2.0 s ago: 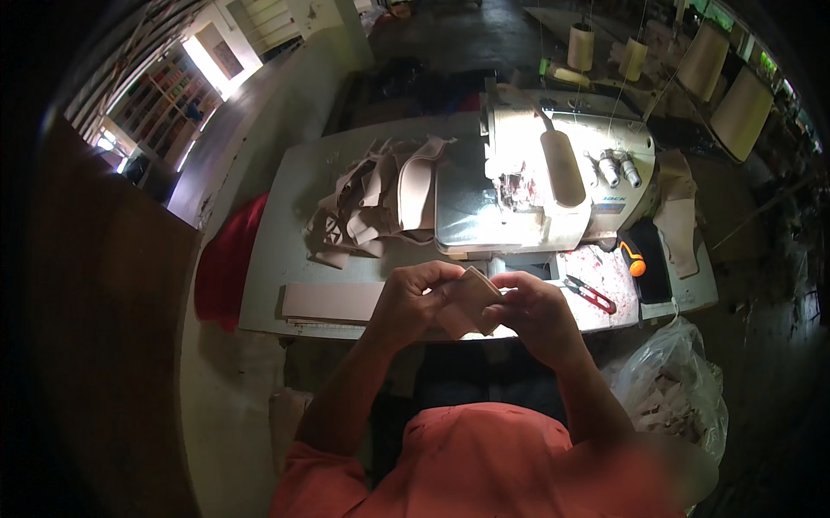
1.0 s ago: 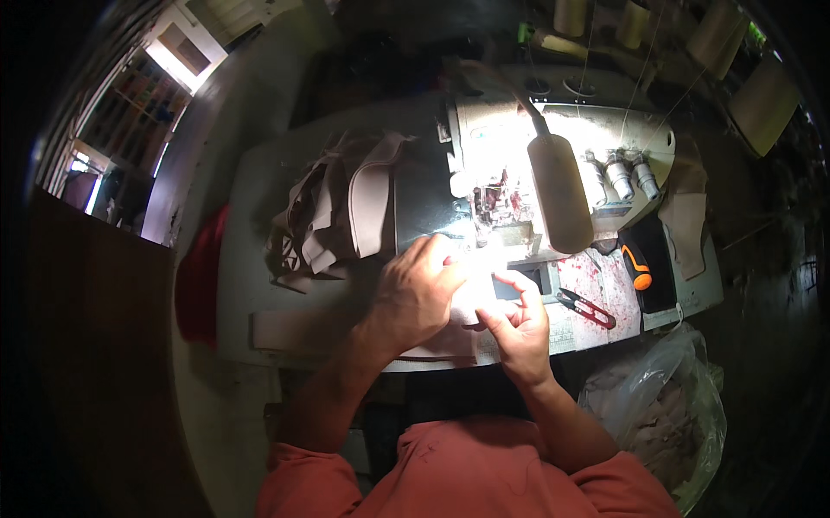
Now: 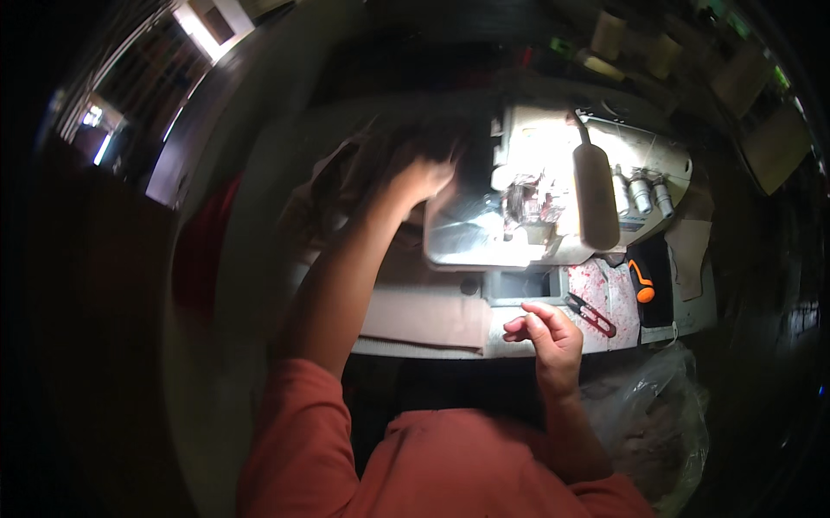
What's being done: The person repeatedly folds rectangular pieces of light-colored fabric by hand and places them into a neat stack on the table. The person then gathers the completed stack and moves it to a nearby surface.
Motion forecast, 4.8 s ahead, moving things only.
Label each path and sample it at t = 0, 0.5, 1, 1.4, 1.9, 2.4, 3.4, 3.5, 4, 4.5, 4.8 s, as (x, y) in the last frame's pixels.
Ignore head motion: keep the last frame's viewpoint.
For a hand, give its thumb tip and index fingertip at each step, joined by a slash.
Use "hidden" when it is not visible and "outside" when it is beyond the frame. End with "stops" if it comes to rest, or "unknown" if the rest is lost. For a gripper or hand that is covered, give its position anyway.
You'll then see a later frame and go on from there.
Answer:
beige fabric strip: (438, 145) (428, 159) (428, 159) (428, 159) (428, 159) (428, 159) (428, 159) (428, 159) hidden hidden hidden
beige fabric strip: (396, 315) (396, 315) (342, 327) (323, 334) (309, 333) (438, 380) (505, 262) (509, 252) (459, 186) (428, 154) (446, 142)
left hand: (439, 166)/(452, 150) (470, 323)/(463, 317) (471, 312)/(463, 310) (447, 305)/(444, 307) (240, 291)/(253, 260) (469, 337)/(465, 283) (488, 256)/(494, 244) (485, 245)/(492, 232) (465, 216)/(467, 197) (441, 161)/(435, 152) (487, 168)/(493, 144)
right hand: (532, 321)/(522, 308) (532, 338)/(525, 327) (514, 317)/(506, 307) (463, 304)/(461, 303) (498, 300)/(482, 299) (476, 336)/(463, 319) (507, 292)/(504, 277) (506, 284)/(500, 269) (523, 290)/(514, 275) (531, 328)/(520, 319) (501, 246)/(492, 224)

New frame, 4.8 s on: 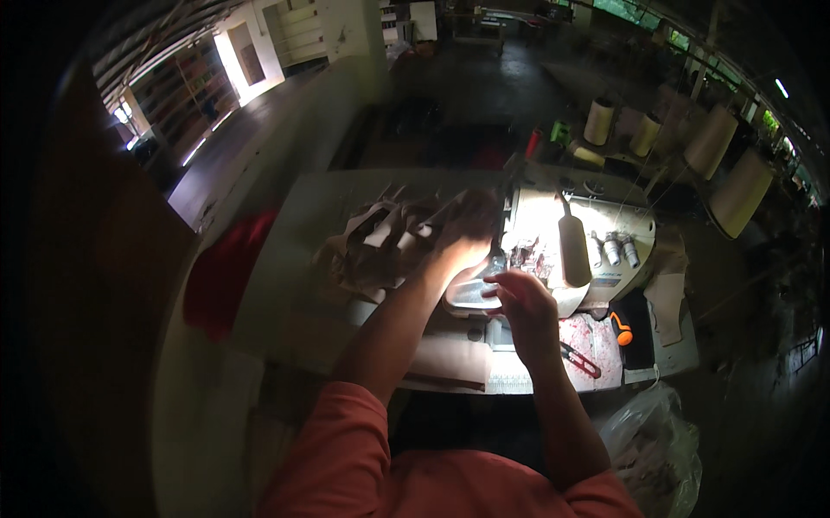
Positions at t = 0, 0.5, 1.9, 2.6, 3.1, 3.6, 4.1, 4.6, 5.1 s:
beige fabric strip: (460, 214) (422, 231) (424, 248) (424, 248) (424, 248) (424, 248) hidden hidden hidden
beige fabric strip: (428, 356) (428, 356) (382, 343) (470, 361) (479, 328) (497, 301) (469, 257) (450, 217) (450, 217)
beige fabric strip: hidden hidden hidden (359, 344) (359, 344) (359, 344) (359, 344) (359, 344) (382, 347)
left hand: (492, 238)/(498, 218) (446, 220)/(447, 214) (286, 318)/(300, 297) (479, 343)/(480, 338) (489, 300)/(483, 294) (494, 290)/(496, 279) (476, 278)/(483, 266) (463, 322)/(460, 315) (463, 354)/(461, 358)
right hand: (504, 294)/(497, 278) (524, 349)/(517, 339) (501, 341)/(496, 350) (487, 359)/(484, 351) (501, 331)/(496, 328) (506, 324)/(501, 314) (518, 336)/(511, 325) (535, 368)/(528, 361) (510, 365)/(502, 365)

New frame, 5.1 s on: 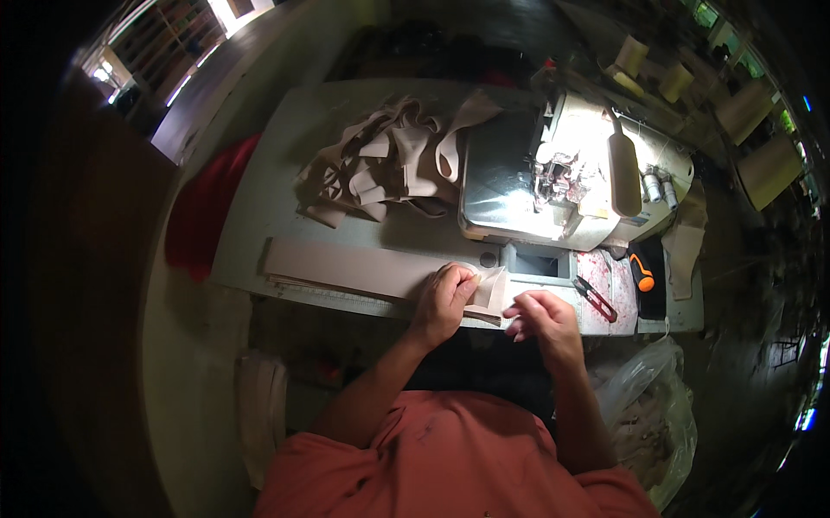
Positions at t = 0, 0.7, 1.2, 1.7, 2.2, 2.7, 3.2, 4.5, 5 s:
beige fabric strip: (379, 273) (389, 272) (493, 300) (502, 286) (503, 264) (537, 311) (557, 318) (687, 254) (687, 254)
beige fabric strip: hidden hidden (377, 267) (377, 267) (377, 267) (377, 267) (377, 267) (377, 267) (358, 271)
left hand: (472, 283)/(469, 287) (322, 242)/(324, 218) (520, 287)/(512, 247) (512, 257)/(508, 261) (529, 236)/(524, 226) (489, 329)/(503, 292) (479, 340)/(492, 314) (485, 299)/(480, 293) (479, 283)/(478, 285)
right hand: (527, 299)/(516, 298) (513, 271)/(504, 271) (520, 299)/(512, 286) (528, 293)/(516, 286) (544, 260)/(537, 252) (608, 283)/(602, 277) (633, 309)/(628, 300) (681, 280)/(677, 268) (498, 292)/(492, 292)

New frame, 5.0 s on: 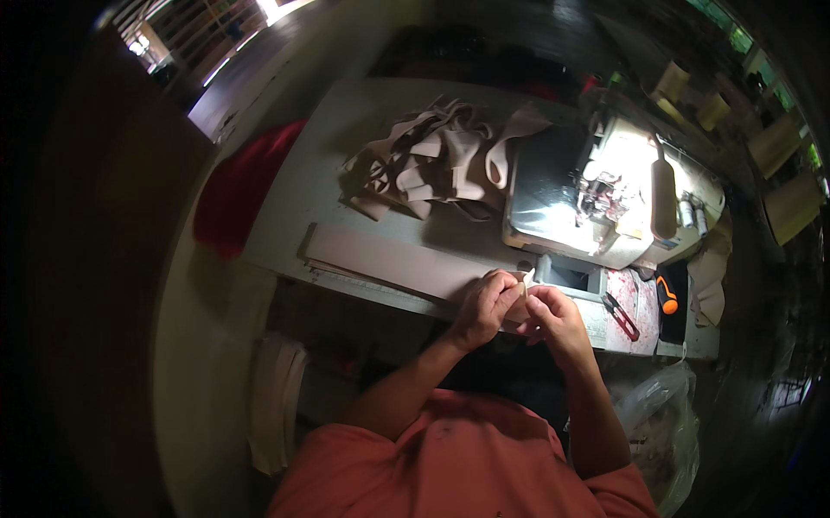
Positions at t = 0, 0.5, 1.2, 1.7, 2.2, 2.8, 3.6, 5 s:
beige fabric strip: (409, 265) (384, 262) (737, 386) (719, 305) (706, 268) stops
beige fabric strip: hidden hidden (453, 281) (453, 281) (453, 281) (429, 269) (501, 275) (543, 246)
left hand: (515, 289)/(512, 292) (282, 179)/(297, 163) (458, 318)/(463, 307) (470, 307)/(471, 300) (519, 317)/(513, 303) (506, 299)/(501, 298) (488, 286)/(492, 245) (560, 233)/(559, 222)
right hand: (531, 300)/(525, 300) (537, 310)/(537, 309) (737, 364)/(740, 356) (774, 261)/(778, 250) (709, 277)/(708, 270) (524, 293)/(520, 296) (561, 298)/(540, 301) (561, 268)/(553, 264)

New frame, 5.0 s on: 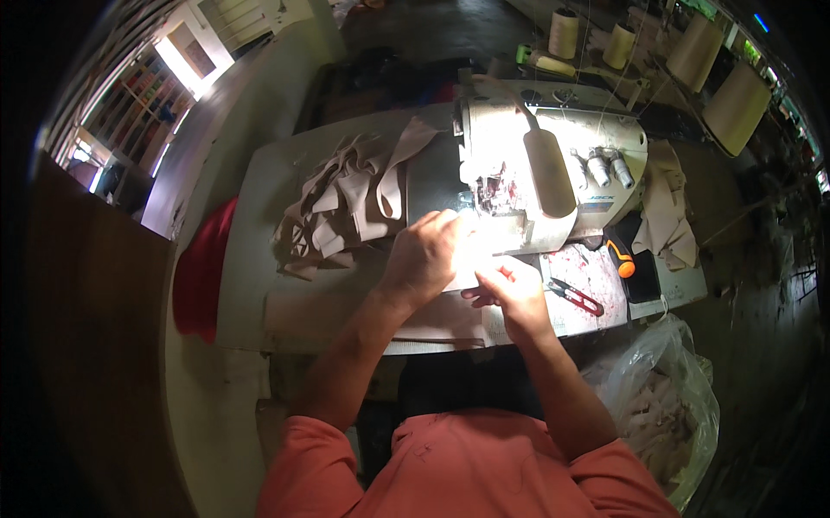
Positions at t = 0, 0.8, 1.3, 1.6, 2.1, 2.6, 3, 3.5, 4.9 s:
beige fabric strip: (460, 259) (455, 223) (377, 190) (400, 167) (410, 148) (399, 177) (397, 201) (428, 171) (379, 185)
left hand: (470, 242)/(467, 232) (454, 234)/(459, 213) (392, 165)/(394, 151) (422, 176)/(421, 154) (436, 153)/(442, 135) (427, 159)/(431, 153) (430, 173)/(432, 185) (446, 148)/(439, 149) (463, 317)/(460, 317)
right hand: (483, 275)/(476, 273) (492, 270)/(482, 259) (580, 289)/(571, 282) (628, 266)/(619, 258) (456, 205)/(449, 188) (480, 272)/(472, 258) (484, 289)/(472, 275) (472, 270)/(461, 259) (517, 325)/(509, 317)

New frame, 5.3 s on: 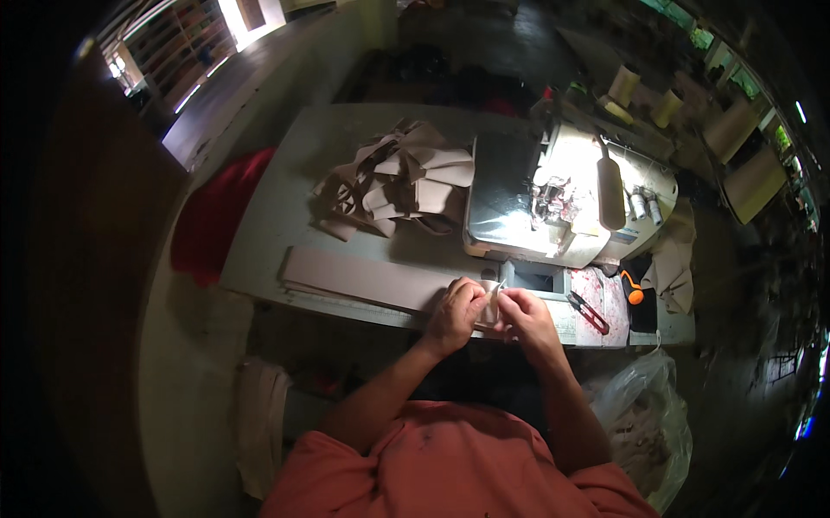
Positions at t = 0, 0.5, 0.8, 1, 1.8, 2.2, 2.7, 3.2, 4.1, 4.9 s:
beige fabric strip: (386, 282) (398, 278) (508, 289) (520, 293) (501, 313) (499, 303) (511, 263) (511, 243) (437, 190) hidden
heap of beige fabric pieces: (393, 181) (393, 181) (393, 181) (393, 181) (393, 181) (393, 181) (393, 181) (393, 181) (393, 181) (366, 170)
left hand: (484, 299)/(479, 299) (291, 249)/(304, 232) (495, 322)/(497, 271) (516, 335)/(505, 273) (506, 294)/(506, 290) (504, 277)/(499, 280) (517, 251)/(525, 240) (513, 234)/(518, 223) (442, 157)/(445, 145) (408, 182)/(409, 161)
right hand: (508, 299)/(503, 301) (530, 295)/(522, 294) (526, 294)/(504, 296) (521, 308)/(510, 305) (520, 320)/(519, 307) (524, 314)/(520, 300) (523, 279)/(530, 262) (527, 262)/(522, 251) (553, 324)/(546, 316) (549, 341)/(541, 334)

